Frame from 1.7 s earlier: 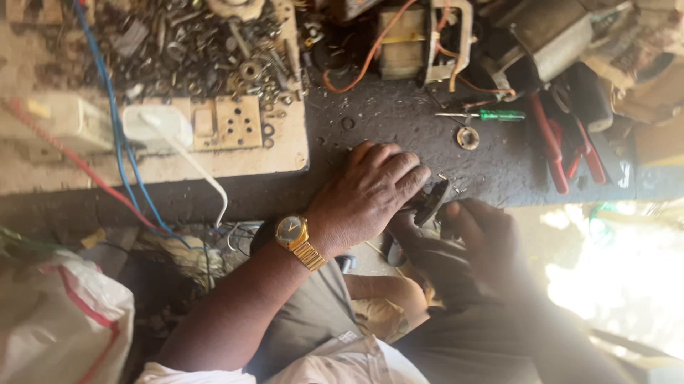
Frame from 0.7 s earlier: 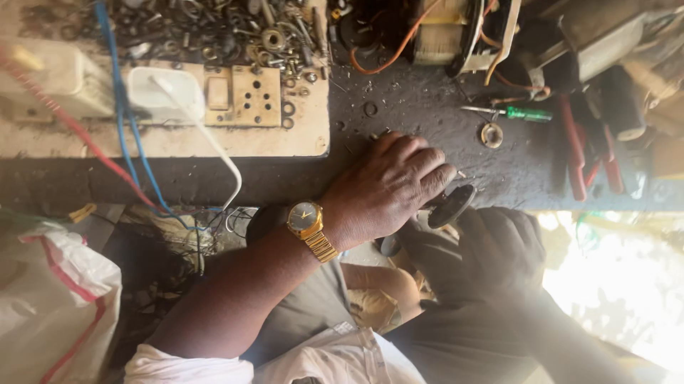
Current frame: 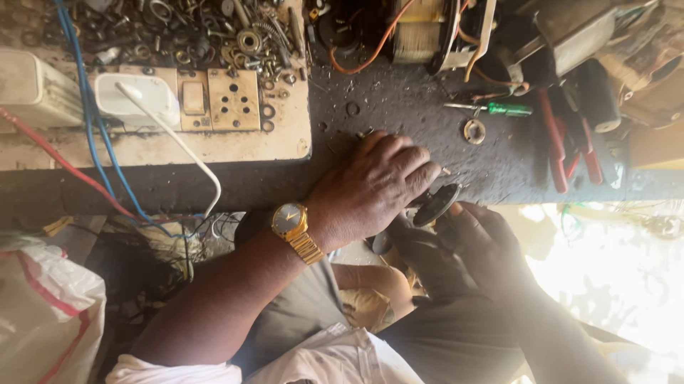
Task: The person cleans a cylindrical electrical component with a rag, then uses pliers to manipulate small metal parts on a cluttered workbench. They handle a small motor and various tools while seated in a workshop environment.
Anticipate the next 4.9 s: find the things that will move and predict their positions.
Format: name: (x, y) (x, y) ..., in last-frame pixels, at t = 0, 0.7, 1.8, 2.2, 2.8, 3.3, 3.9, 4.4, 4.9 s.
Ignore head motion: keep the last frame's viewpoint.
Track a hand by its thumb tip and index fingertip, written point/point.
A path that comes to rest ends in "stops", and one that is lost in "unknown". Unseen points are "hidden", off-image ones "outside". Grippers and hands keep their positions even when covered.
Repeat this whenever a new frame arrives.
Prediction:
motor armature with fan disc: (423, 198) (432, 196) (424, 183) (425, 180) (435, 182) (429, 179) stops
small dark rag: hidden hidden (480, 250) (419, 245) (404, 243) (393, 242) stops
left hand: (413, 185)/(439, 159) (414, 186)/(440, 160) (400, 185)/(446, 150) (400, 193)/(449, 150) (420, 182)/(446, 150) (400, 183)/(447, 147) (404, 196)/(449, 154) (405, 191)/(450, 153) (405, 190)/(447, 147)
right hand: (456, 214)/(444, 220) (460, 215)/(460, 214) (479, 247)/(483, 239) (414, 250)/(416, 242) (389, 250)/(390, 243) (386, 243)/(386, 240) stops

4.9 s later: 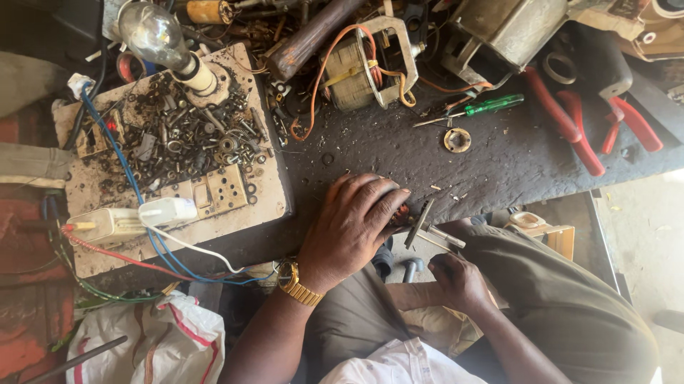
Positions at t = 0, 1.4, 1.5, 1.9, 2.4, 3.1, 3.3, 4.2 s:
motor armature with fan disc: (403, 218) (400, 223) (400, 224) (398, 217) (334, 186) (351, 201) (358, 202) (386, 258)
small dark rag: (439, 266) (438, 271) (437, 271) (437, 273) (426, 255) (425, 257) (424, 257) (426, 298)
left hand: (391, 230)/(405, 187) (390, 236)/(406, 191) (391, 236)/(405, 189) (399, 234)/(398, 189) (298, 176)/(345, 169) (320, 191)/(360, 185) (328, 191)/(365, 185) (372, 248)/(400, 235)
right hand: (432, 268)/(435, 264) (430, 271)/(434, 266) (429, 271)/(433, 266) (428, 272)/(432, 267) (417, 258)/(421, 253) (416, 262)/(420, 258) (416, 263)/(419, 258) (412, 320)/(409, 291)

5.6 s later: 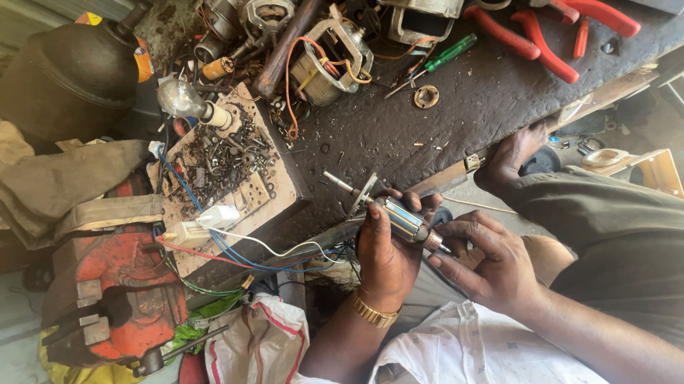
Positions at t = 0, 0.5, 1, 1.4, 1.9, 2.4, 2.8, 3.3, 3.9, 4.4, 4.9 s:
motor armature with fan disc: (400, 220) (404, 220) (407, 217) (409, 221) (408, 219) (422, 220) (419, 208) (399, 171) (409, 171) (409, 170) (415, 169)
small dark rag: (455, 249) (459, 245) (466, 249) (462, 252) (462, 256) (505, 232) (505, 237) (513, 237) (504, 210) (464, 168) (466, 161)
left hand: (371, 209)/(398, 196) (377, 213)/(402, 193) (404, 226)/(401, 202) (415, 232)/(398, 200) (422, 230)/(399, 201) (430, 237)/(410, 194) (435, 234)/(412, 183) (401, 188)/(393, 146) (405, 187)/(401, 150) stops
right hand: (434, 261)/(440, 231) (437, 256)/(445, 229) (444, 261)/(434, 242) (437, 269)/(438, 238) (438, 275)/(439, 241) (497, 247)/(493, 220) (493, 250)/(494, 241) (503, 252)/(504, 242) (502, 220)/(503, 198) (465, 172)/(464, 155) (462, 161)/(461, 151)

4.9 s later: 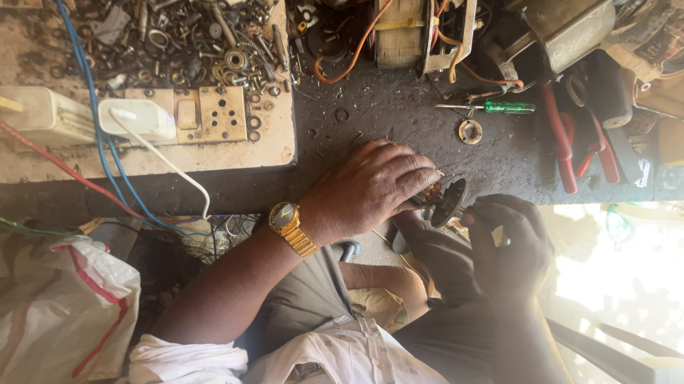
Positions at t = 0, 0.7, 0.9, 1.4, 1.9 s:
left hand: (414, 206)/(438, 174) (412, 209)/(438, 176) (413, 209)/(437, 175) (414, 195)/(438, 178) (407, 191)/(435, 178)
right hand: (470, 213)/(481, 207) (469, 217)/(473, 209) (468, 214)/(473, 208) (460, 219)/(464, 209) (468, 213)/(468, 212)

